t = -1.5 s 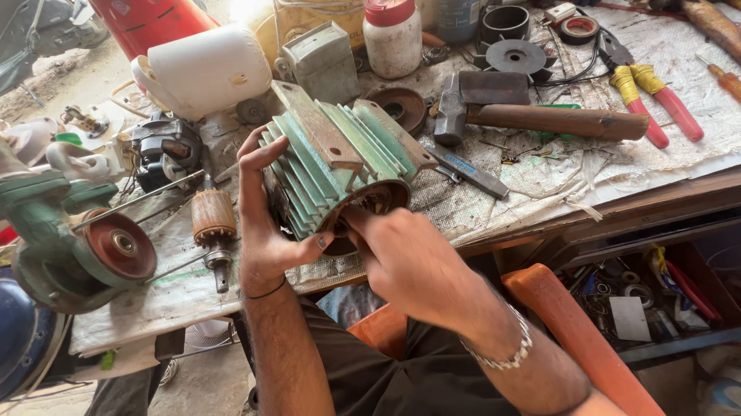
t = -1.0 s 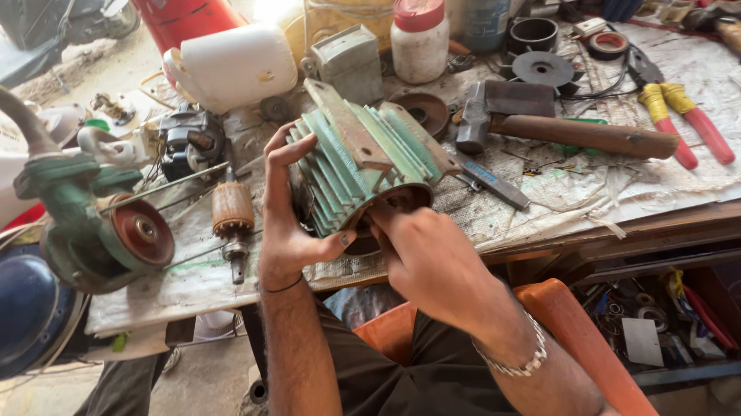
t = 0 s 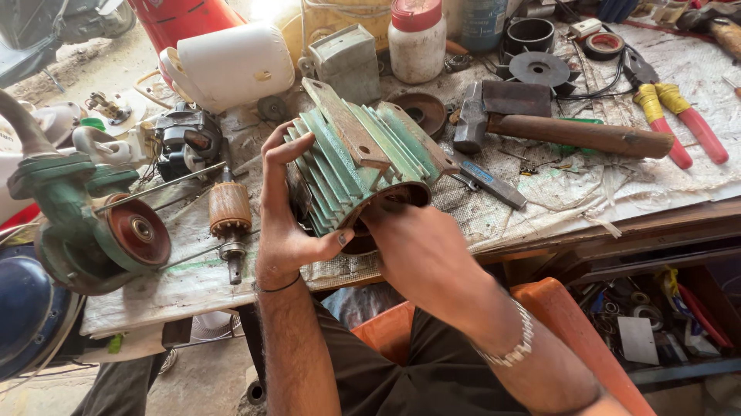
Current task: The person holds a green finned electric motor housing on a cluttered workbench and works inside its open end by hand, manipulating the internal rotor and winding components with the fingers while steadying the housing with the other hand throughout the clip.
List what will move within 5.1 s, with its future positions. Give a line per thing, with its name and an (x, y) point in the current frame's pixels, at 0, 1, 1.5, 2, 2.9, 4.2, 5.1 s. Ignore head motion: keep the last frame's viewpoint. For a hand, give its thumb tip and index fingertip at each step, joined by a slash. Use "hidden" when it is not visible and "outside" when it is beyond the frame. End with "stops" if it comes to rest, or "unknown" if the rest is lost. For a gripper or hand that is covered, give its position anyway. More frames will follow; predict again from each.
right hand: (386, 235)/(367, 217) (382, 235)/(380, 231) (385, 261)/(392, 252) (393, 259)/(395, 255) (402, 271)/(411, 269) (378, 235)/(367, 226) (372, 224)/(357, 227)

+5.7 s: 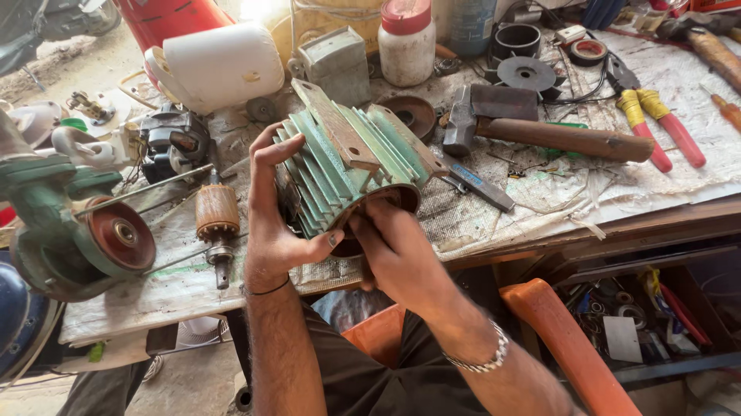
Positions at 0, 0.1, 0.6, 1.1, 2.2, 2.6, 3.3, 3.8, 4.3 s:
folded brown sandpaper: hidden hidden hidden hidden (355, 262) (406, 245) (401, 253) (398, 252) (393, 250)
right hand: (357, 222)/(349, 232) (366, 233)/(348, 214) (372, 237)/(365, 232) (364, 233)/(361, 229) (362, 291)/(353, 260) (411, 268)/(393, 236) (396, 270)/(400, 238) (394, 266)/(386, 237) (373, 263)/(378, 239)

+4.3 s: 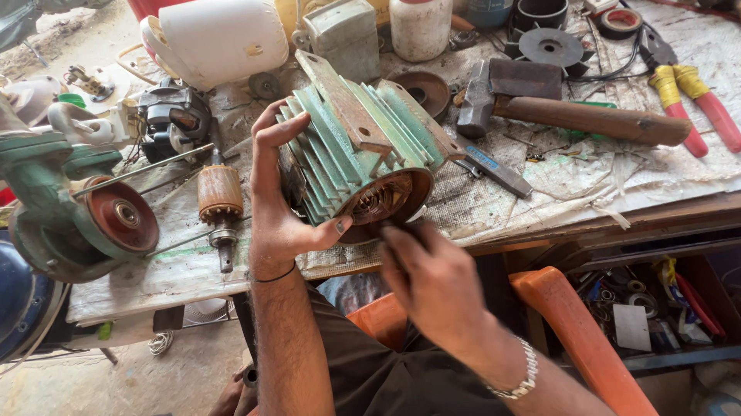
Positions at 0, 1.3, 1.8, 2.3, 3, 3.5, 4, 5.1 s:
folded brown sandpaper: (401, 235) (368, 240) (363, 234) (361, 231) (386, 212) (392, 217) (376, 217) (407, 242)
left hand: (346, 215)/(304, 127) (345, 216)/(304, 125) (343, 214)/(302, 125) (342, 214)/(298, 124) (332, 243)/(294, 126) (332, 240)/(296, 126) (334, 243)/(296, 124) (339, 239)/(299, 126)
right hand: (380, 248)/(385, 223) (372, 270)/(373, 237) (374, 250)/(363, 233) (358, 248)/(341, 226) (362, 213)/(364, 196) (371, 238)/(372, 227) (360, 223)/(361, 203) (381, 259)/(398, 224)

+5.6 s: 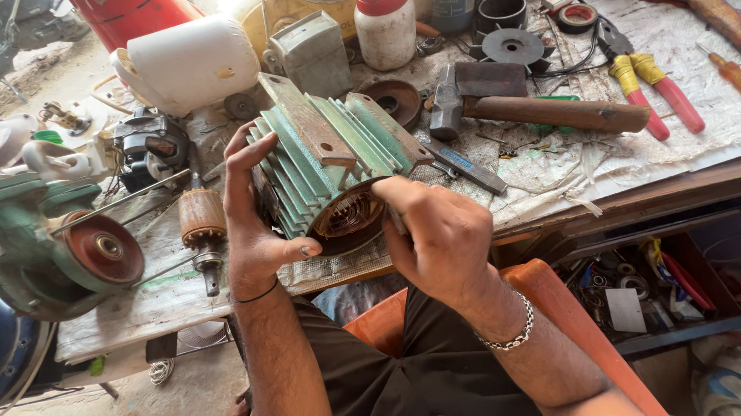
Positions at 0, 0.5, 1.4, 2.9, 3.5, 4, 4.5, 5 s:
folded brown sandpaper: (397, 220) (400, 210) (398, 219) (413, 214) (389, 229) (398, 244) (396, 234) (387, 240)
left hand: (321, 250)/(272, 143) (318, 247)/(272, 143) (322, 243)/(271, 144) (331, 233)/(278, 144) stops
right hand: (389, 211)/(388, 190) (391, 208)/(397, 194) (392, 214)/(398, 203) (408, 205)/(415, 203) (390, 233)/(388, 231) (374, 247)/(389, 238) (396, 256)/(389, 225) (392, 257)/(378, 233)

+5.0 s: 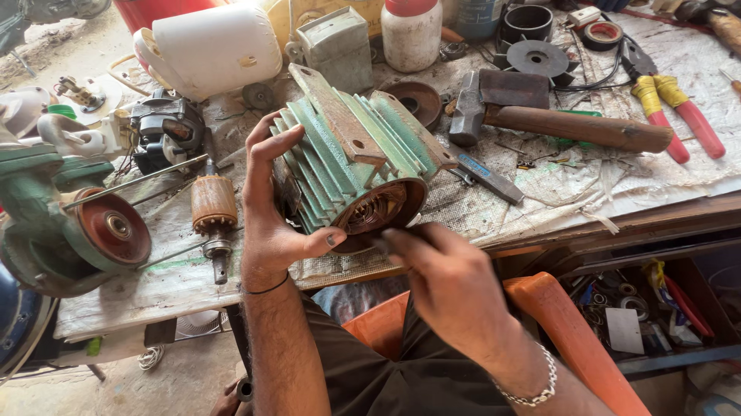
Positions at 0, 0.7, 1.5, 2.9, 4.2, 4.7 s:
folded brown sandpaper: (396, 242) (419, 235) (368, 253) (376, 246) (369, 255) (415, 211)
left hand: (345, 231)/(299, 137) (348, 233)/(300, 137) (348, 232)/(301, 139) (347, 229)/(301, 138) (344, 247)/(299, 138) (349, 243)/(302, 138)
right hand: (399, 259)/(387, 233) (406, 252)/(403, 224) (368, 270)/(364, 246) (380, 278)/(360, 238) (352, 255)/(364, 245) (427, 213)/(430, 206)

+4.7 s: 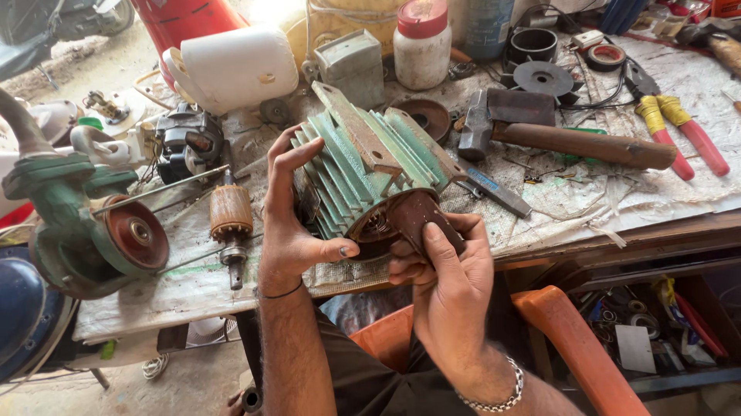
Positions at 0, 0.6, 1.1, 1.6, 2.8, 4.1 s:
folded brown sandpaper: (424, 223) (444, 240) (490, 214) (472, 207) (439, 217) (432, 237)
left hand: (360, 253)/(316, 151) (358, 254)/(317, 148) (360, 243)/(317, 145) (355, 247)/(311, 146) (358, 218)/(311, 133) (369, 219)/(317, 134)
right hand: (436, 225)/(439, 219) (452, 241)/(453, 222) (490, 225)/(506, 170) (481, 230)/(494, 219) (440, 245)/(423, 217) (414, 235)/(420, 224)

